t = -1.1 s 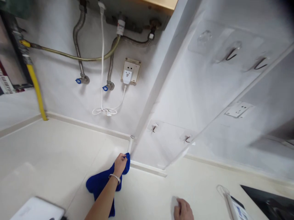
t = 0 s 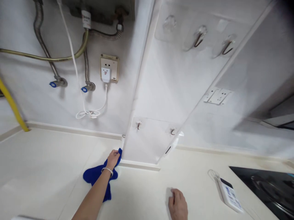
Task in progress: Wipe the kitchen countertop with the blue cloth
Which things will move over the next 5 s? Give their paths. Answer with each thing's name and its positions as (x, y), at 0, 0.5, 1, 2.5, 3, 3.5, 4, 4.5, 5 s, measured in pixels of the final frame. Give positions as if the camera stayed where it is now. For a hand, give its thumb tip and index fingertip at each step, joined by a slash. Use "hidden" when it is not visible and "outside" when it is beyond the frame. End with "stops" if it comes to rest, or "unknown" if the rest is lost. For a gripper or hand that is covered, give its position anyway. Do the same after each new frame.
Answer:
blue cloth: (99, 175) (103, 183) (106, 181) hidden hidden hidden (125, 200) (130, 211) (137, 186)
left hand: (120, 151)/(119, 153) (121, 160)/(118, 157) (123, 159)/(119, 155) unknown
right hand: (172, 196)/(171, 191) (173, 196)/(171, 191) (174, 197)/(171, 190) (175, 198)/(173, 187) (175, 200)/(172, 190) (174, 204)/(171, 193) (174, 211)/(172, 200) (148, 191)/(143, 185) (156, 169)/(152, 171)

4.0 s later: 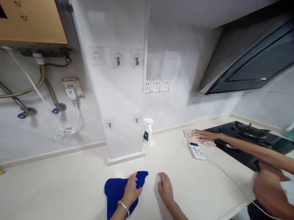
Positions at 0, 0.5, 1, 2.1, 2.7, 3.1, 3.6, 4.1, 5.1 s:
blue cloth: (119, 191) (123, 194) (128, 176) (128, 176) (124, 176) (126, 173) (124, 176) (115, 178) (138, 175)
left hand: (142, 183)/(137, 174) (131, 170)/(133, 174) (133, 173)/(130, 163) (118, 163)/(118, 163) (112, 161)/(108, 164) (116, 161)/(117, 162) (100, 161)/(94, 160) (101, 162)/(95, 159) (102, 160)/(95, 158)
right hand: (161, 182)/(158, 175) (134, 174)/(131, 172) (139, 157)/(138, 160) (137, 156)/(137, 155) (131, 157)/(134, 162) (134, 157)/(136, 155) (130, 165)/(128, 157) (118, 171)/(116, 161) (142, 163)/(138, 154)

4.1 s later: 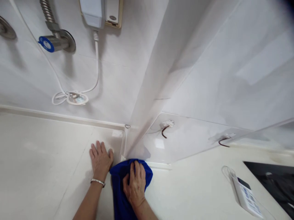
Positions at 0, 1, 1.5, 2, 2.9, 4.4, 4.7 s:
blue cloth: (126, 188) (157, 195) (160, 193) (148, 190) (136, 193) (147, 193) (143, 193)
right hand: (130, 175)/(131, 162) (165, 177)/(163, 163) (155, 176)/(157, 163) (137, 176)/(138, 163) (123, 173)/(121, 160) (128, 176)/(128, 161) (125, 174)/(123, 160)

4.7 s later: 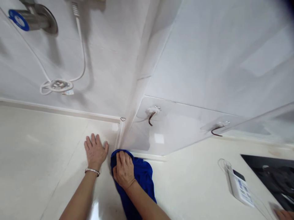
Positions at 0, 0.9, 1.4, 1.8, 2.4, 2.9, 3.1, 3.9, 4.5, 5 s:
blue cloth: (136, 183) (136, 185) (133, 182) (136, 186) (145, 184) (140, 184) (141, 185) (156, 188) (158, 190) (145, 183)
right hand: (118, 165)/(117, 152) (129, 167)/(126, 155) (115, 167)/(111, 157) (129, 167)/(124, 158) (134, 166)/(132, 155) (120, 165)/(118, 153) (126, 165)/(123, 154) (145, 166)/(143, 155) (156, 167)/(154, 156) (130, 168)/(130, 154)

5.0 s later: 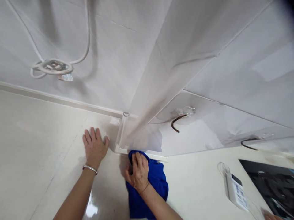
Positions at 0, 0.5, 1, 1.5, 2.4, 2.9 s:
blue cloth: (147, 185) (136, 183) (140, 188) (144, 187) (139, 186) (144, 186)
right hand: (131, 167)/(132, 153) (118, 162)/(117, 151) (141, 167)/(137, 155) (133, 167)/(134, 153) (139, 166)/(136, 154) (130, 167)/(132, 153)

